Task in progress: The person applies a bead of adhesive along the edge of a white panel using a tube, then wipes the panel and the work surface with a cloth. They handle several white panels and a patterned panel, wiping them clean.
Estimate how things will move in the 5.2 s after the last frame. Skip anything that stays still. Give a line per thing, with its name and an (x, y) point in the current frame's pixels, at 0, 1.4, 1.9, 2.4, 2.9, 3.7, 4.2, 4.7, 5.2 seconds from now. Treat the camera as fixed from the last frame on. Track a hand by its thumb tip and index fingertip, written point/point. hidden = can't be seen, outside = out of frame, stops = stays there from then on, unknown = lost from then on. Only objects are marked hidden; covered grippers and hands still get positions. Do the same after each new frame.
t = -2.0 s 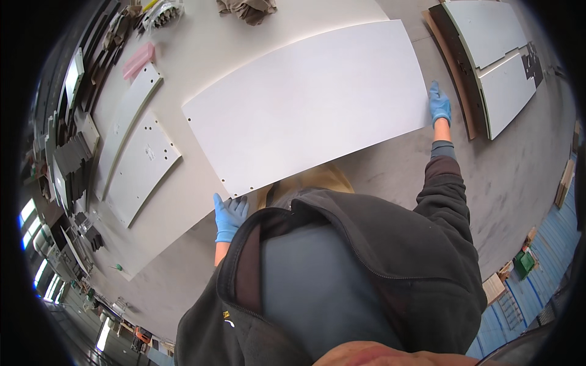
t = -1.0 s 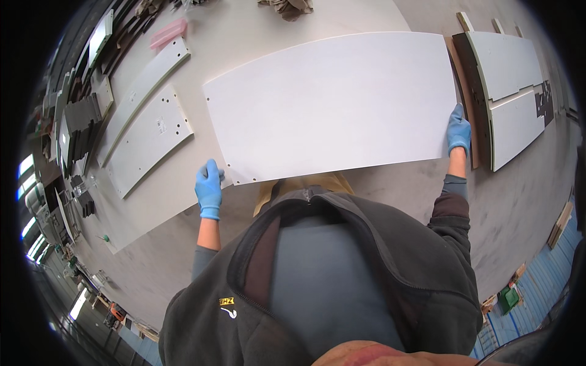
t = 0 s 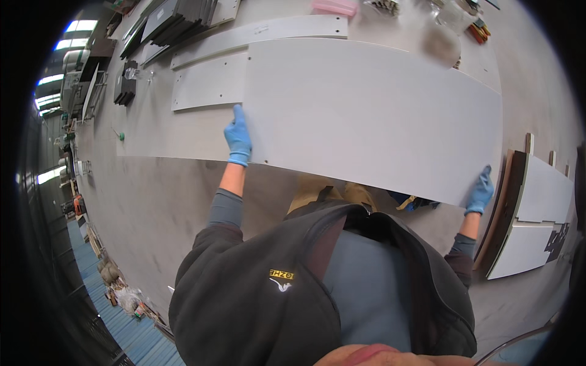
large white panel: (375, 114) (263, 93) (260, 87) (280, 93) (249, 82) (254, 74) stops
beige wiping cloth: (440, 44) (440, 44) (440, 44) (440, 44) (440, 44) (440, 44) (440, 44) (440, 44) (406, 47)
left hand: (238, 106)/(246, 128) (178, 119)/(187, 133) (177, 111)/(186, 124) (185, 81)/(172, 75) (187, 84)/(179, 79) (186, 117)/(172, 120) (312, 133)/(302, 109) (326, 130)/(314, 110) (325, 130)/(313, 111)
right hand: (487, 167)/(474, 172) (346, 66)/(353, 85) (337, 60)/(345, 80) (332, 63)/(347, 79) (338, 52)/(354, 56) (363, 100)/(374, 98) (440, 140)/(450, 137) (423, 70)/(436, 60) (396, 52)/(394, 42)

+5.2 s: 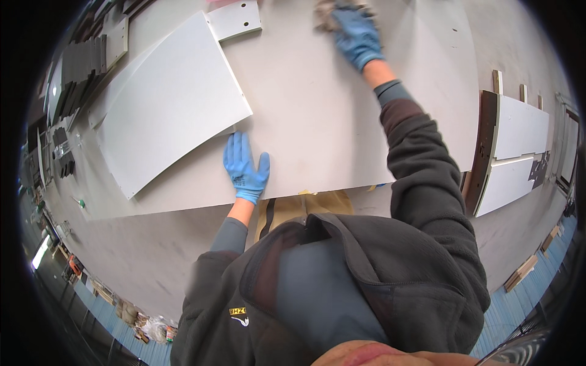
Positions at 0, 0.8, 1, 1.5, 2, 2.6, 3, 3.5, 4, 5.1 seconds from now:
beige wiping cloth: (346, 16) (351, 7) (294, 69) (471, 152) (292, 171) (363, 135) (327, 131) (306, 152) (317, 154) (336, 161)
left hand: (266, 153)/(245, 135) (263, 153)/(247, 135) (262, 153)/(247, 135) (260, 153)/(247, 136) (261, 152)/(247, 135) (263, 152)/(248, 134) (263, 152)/(248, 133) (278, 167)/(261, 140) (292, 185)/(298, 163) (312, 161)/(307, 144)
right hand: (332, 27)/(328, 14) (351, 12)/outside (299, 86)/(290, 83) (462, 154)/(467, 149) (296, 186)/(290, 180) (375, 143)/(385, 135) (296, 140)/(319, 114) (314, 148)/(314, 130) (372, 122)/(382, 111) (370, 134)/(386, 115)

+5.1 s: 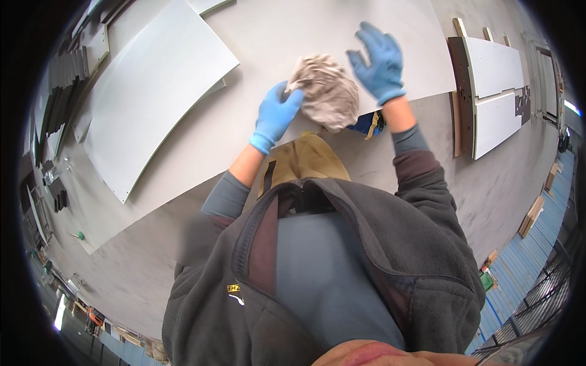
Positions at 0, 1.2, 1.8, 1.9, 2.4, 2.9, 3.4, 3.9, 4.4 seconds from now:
beige wiping cloth: (325, 91) (384, 46) (381, 61) (431, 57) (382, 7) (443, 14) (475, 34) (427, 133) (412, 224)
left hand: (302, 92)/(294, 84) (252, 120)/(236, 102) (241, 121)/(235, 101) (237, 121)/(232, 103) (292, 75)/(274, 61) (307, 66)/(290, 48) (303, 59)/(283, 46) (306, 47)/(288, 32) (459, 125)/(461, 116)
right hand: (349, 51)/(358, 32) (351, 33)/(364, 18) (336, 77)/(339, 55) (411, 46)/(420, 35) (367, 7)/outside (451, 5)/(443, 3) (493, 47)/(478, 26) (438, 144)/(432, 128) (414, 235)/(417, 220)

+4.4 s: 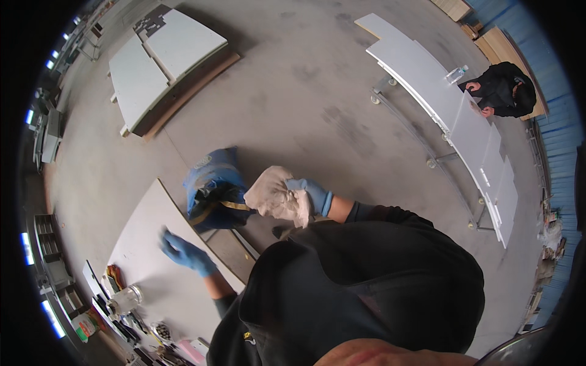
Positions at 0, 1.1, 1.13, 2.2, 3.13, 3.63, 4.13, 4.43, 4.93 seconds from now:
beige wiping cloth: (277, 195) (306, 182) (306, 182) (264, 221) (225, 255) (227, 251) (217, 258) (216, 256) (216, 247)
eyeglasses: hidden hidden hidden (166, 280) (148, 340) (120, 321) stops
left hand: (169, 239)/(165, 233) (381, 237)/(427, 196) (382, 236)/(428, 195) (180, 295)/(176, 291) (164, 348)/(162, 345) (134, 328)/(132, 327) (130, 307)/(127, 304) (132, 316)/(132, 313) (186, 294)/(187, 286)
right hand: (290, 179)/(273, 187) (313, 163)/(302, 170) (313, 162)/(302, 170) (260, 205)/(259, 220) (214, 245)/(219, 247) (217, 242)/(222, 242) (207, 249)/(212, 247) (208, 248)/(211, 248) (212, 235)/(211, 243)

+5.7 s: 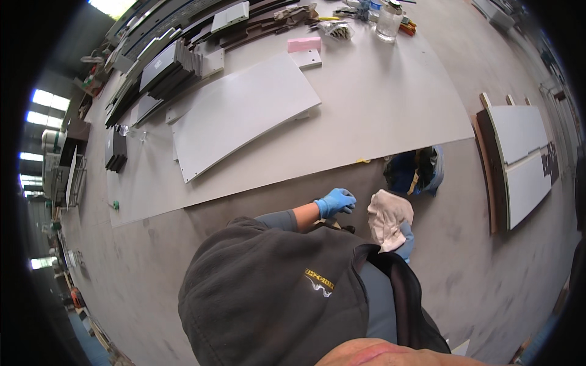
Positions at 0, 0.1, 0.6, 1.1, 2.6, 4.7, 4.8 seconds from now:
beige wiping cloth: (389, 218) (387, 218) (344, 235) (328, 260) (336, 275) (322, 234) (322, 233)
left hand: (356, 198)/(356, 201) (350, 199)/(350, 202) (320, 205)/(321, 207) (316, 227)/(317, 227) (320, 243)/(320, 243) (297, 194)/(301, 195) (295, 189)/(299, 190)
right hand: (407, 222)/(392, 211) (405, 221)/(389, 208) (362, 244)/(352, 229) (340, 273)/(339, 256) (347, 289)/(345, 275) (339, 237)/(327, 224) (339, 233)/(328, 220)

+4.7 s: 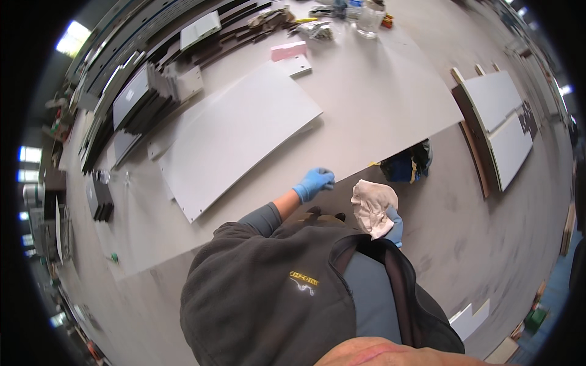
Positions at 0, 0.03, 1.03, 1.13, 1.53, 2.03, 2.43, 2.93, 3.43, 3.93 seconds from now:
beige wiping cloth: (374, 207) (374, 205) (361, 140) (360, 140) (360, 142) (357, 141) stops
left hand: (334, 176)/(334, 178) (331, 171)/(332, 173) (276, 126)/(284, 129) (281, 120)/(288, 123) (295, 132)/(302, 135) (304, 131)/(310, 133) (306, 139)/(312, 141) (307, 139)/(312, 142) (308, 141)/(313, 143) (325, 148)/(329, 150)
right hand: (391, 205)/(374, 196) (391, 201)/(374, 192) (343, 148)/(348, 132) (343, 148)/(348, 131) (343, 145)/(349, 133) (338, 146)/(345, 131) (336, 145)/(345, 131) (337, 145)/(346, 130) (335, 144)/(345, 128) (335, 147)/(341, 128)

